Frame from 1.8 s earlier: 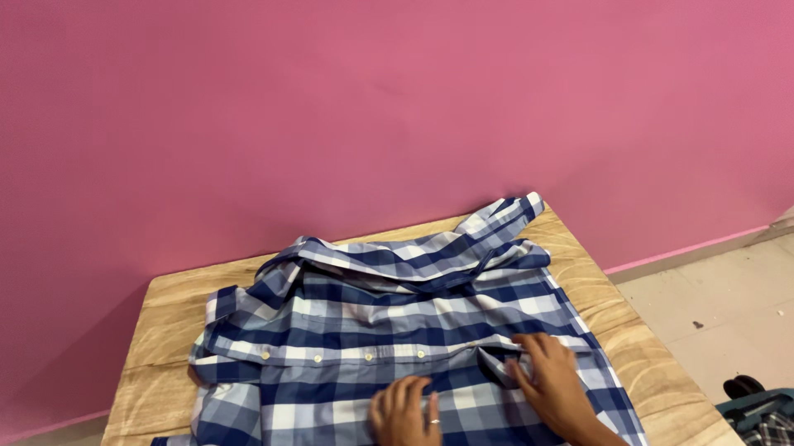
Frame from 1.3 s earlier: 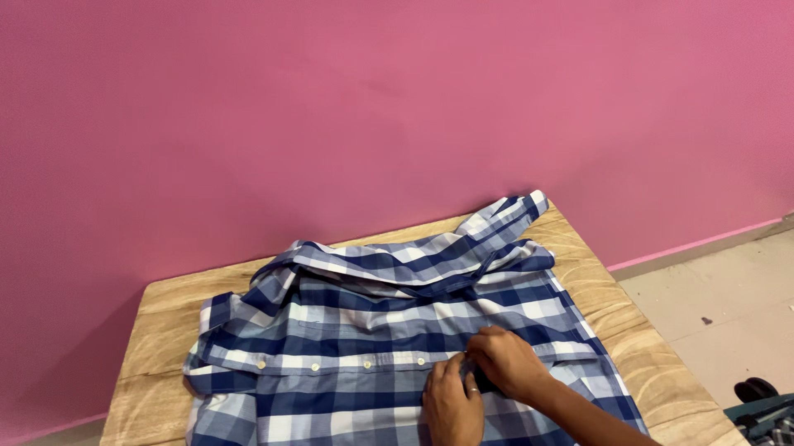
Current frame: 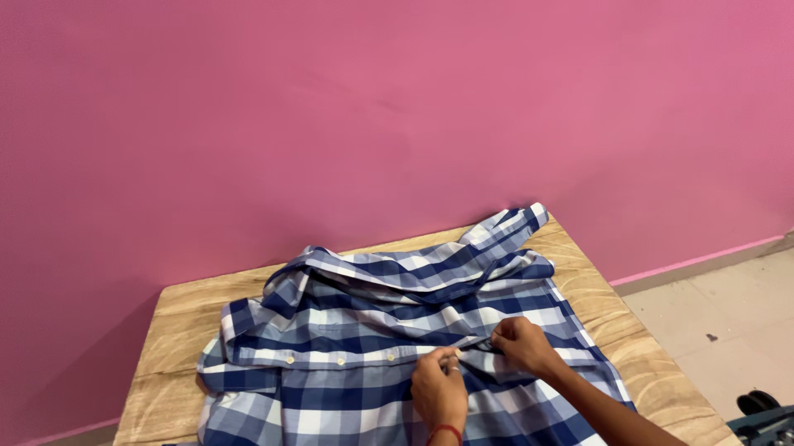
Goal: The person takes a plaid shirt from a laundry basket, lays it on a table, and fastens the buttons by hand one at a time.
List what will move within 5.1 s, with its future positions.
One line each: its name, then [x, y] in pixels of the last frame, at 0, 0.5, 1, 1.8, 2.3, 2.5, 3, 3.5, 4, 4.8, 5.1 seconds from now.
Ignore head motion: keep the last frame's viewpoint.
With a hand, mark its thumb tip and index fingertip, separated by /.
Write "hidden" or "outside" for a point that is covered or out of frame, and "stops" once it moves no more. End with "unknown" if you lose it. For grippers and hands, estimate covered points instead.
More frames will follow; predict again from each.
left hand: [455, 357]/[458, 354] [428, 369]/[425, 365] [432, 373]/[428, 361] [429, 354]/[425, 350] [424, 354]/[423, 353] [425, 353]/[424, 353] [422, 354]/[422, 355] [421, 353]/[420, 352] [424, 354]/[422, 352] [420, 364]/[423, 359] [408, 356]/[404, 346]
right hand: [493, 339]/[496, 343] [458, 355]/[446, 329] [443, 354]/[441, 353] [436, 347]/[436, 345] [435, 346]/[437, 343] [436, 342]/[438, 341] [434, 344]/[438, 348] [431, 343]/[432, 347] [435, 341]/[435, 339] [436, 352]/[436, 350] [462, 351]/[466, 348]

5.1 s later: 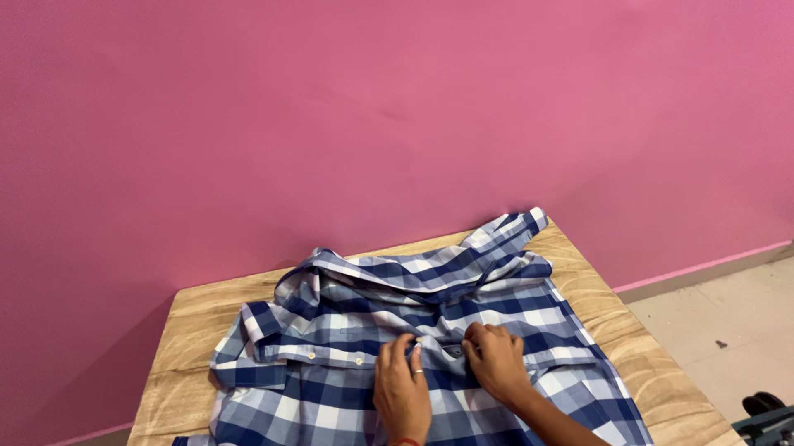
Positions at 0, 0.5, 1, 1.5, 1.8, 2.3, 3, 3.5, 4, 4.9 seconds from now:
blue and white plaid shirt: [422, 346] [422, 356] [417, 349] [417, 349] [417, 349] [417, 349] [419, 372] [410, 367] [405, 365] [398, 318]
left hand: [413, 347]/[409, 339] [386, 395]/[363, 360] [386, 381]/[366, 348] [386, 372]/[365, 344] [385, 376]/[365, 346] [385, 393]/[356, 357] [385, 379]/[375, 378] [425, 407]/[410, 384] [411, 408]/[407, 397] [425, 286]/[412, 248]
right hand: [465, 344]/[468, 342] [524, 381]/[531, 345] [515, 357]/[521, 326] [513, 353]/[519, 323] [513, 357]/[519, 326] [522, 374]/[525, 340] [481, 370]/[483, 335] [435, 369]/[425, 350] [408, 379]/[398, 366] [451, 251]/[452, 245]

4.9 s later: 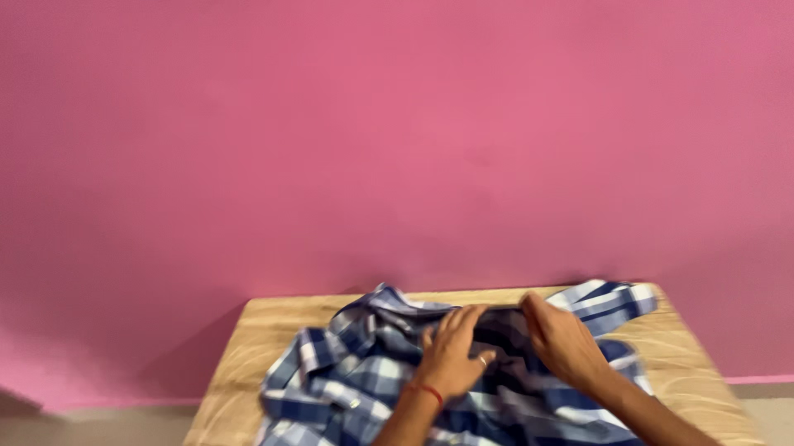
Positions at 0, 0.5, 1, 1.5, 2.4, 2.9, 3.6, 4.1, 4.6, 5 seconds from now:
blue and white plaid shirt: [459, 378] [585, 257] [552, 130] outside outside outside [525, 58] [609, 316] [536, 364] [521, 391]
left hand: [492, 353]/[483, 308] [502, 184]/[460, 208] [366, 44]/[377, 34] outside unknown
right hand: [528, 317]/[530, 311] outside/[791, 34] outside unknown

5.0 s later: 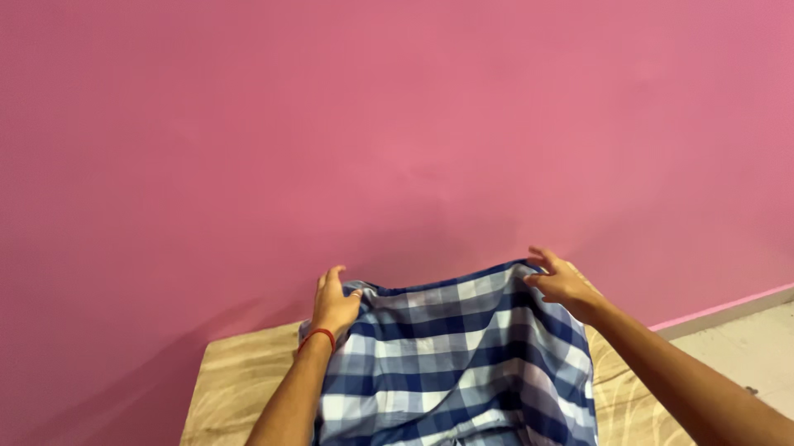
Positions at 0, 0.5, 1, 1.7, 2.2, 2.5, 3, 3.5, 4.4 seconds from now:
blue and white plaid shirt: [453, 365] [458, 393] [460, 399] [465, 408] [466, 401] [451, 383] [474, 390] [509, 394] [520, 395]
left hand: [359, 287]/[343, 263] [399, 414]/[386, 379] outside/[385, 423] outside/[404, 426] outside outside/[390, 443] outside outside/[454, 438] outside
right hand: [526, 272]/[523, 256] [508, 409]/[509, 371] outside/[561, 416] [570, 375]/[563, 378] outside [560, 426]/[545, 402] [607, 381]/[599, 378] [576, 421]/[559, 405] [620, 381]/[606, 372]

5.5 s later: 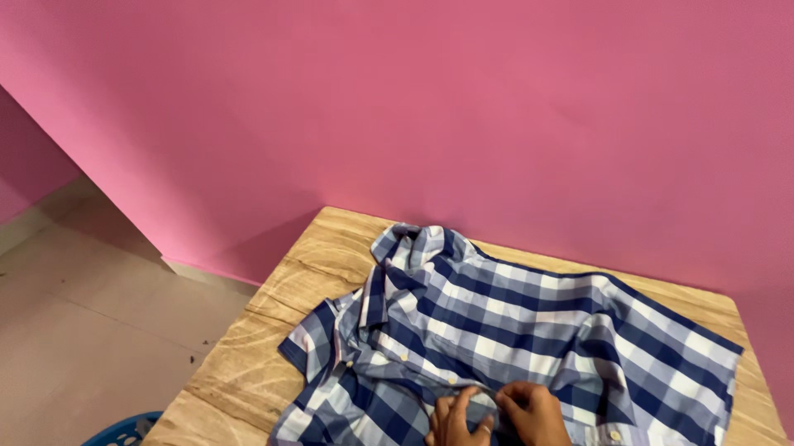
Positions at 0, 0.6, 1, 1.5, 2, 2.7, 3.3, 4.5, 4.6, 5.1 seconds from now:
blue and white plaid shirt: [509, 359] [522, 390] [530, 417] [529, 410] [532, 407] [527, 402] [518, 399] [524, 399] [525, 400] [526, 407]
left hand: [491, 426]/[478, 393] [500, 424]/[490, 421] [505, 418]/[496, 413] [504, 420]/[498, 420] [509, 424]/[504, 409] [454, 414]/[440, 391] [454, 368]/[437, 362] [460, 379]/[464, 367] [464, 377]/[465, 367] [470, 371]/[467, 369]
right hand: [500, 396]/[502, 396] [503, 413]/[501, 414] [515, 412]/[516, 409] [515, 410]/[516, 414] [514, 403]/[516, 402] [473, 408]/[466, 383] [467, 357]/[468, 353] [477, 365]/[477, 373] [474, 362]/[472, 370] [477, 356]/[476, 360]

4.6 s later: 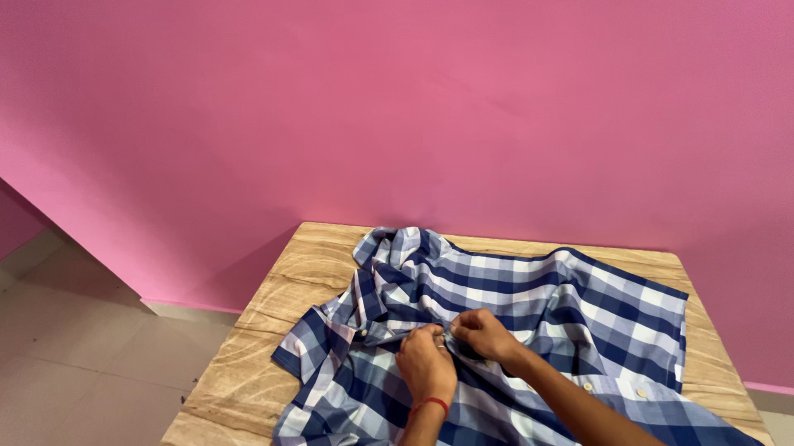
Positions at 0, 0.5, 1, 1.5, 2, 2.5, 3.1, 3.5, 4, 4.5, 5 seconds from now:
blue and white plaid shirt: [496, 352] [497, 357] [497, 356] [490, 352] [485, 346] [481, 345] [488, 347] [488, 348] [484, 343] [477, 328] [485, 325]
left hand: [441, 338]/[441, 330] [445, 330]/[442, 330] [453, 334]/[453, 330] [422, 353]/[416, 352] [412, 339]/[403, 331] [407, 319]/[406, 316] [407, 308]/[407, 309] [407, 322]/[407, 321] [411, 343]/[409, 361] [377, 337]/[348, 347] [369, 341]/[349, 342]
right hand: [450, 328]/[449, 335] [452, 320]/[452, 325] [470, 319]/[470, 322] [446, 329]/[439, 302] [425, 327]/[422, 324] [418, 313]/[420, 315] [419, 304]/[426, 308] [423, 313]/[430, 316] [467, 319]/[470, 313] [400, 333]/[383, 312] [476, 283]/[477, 270]

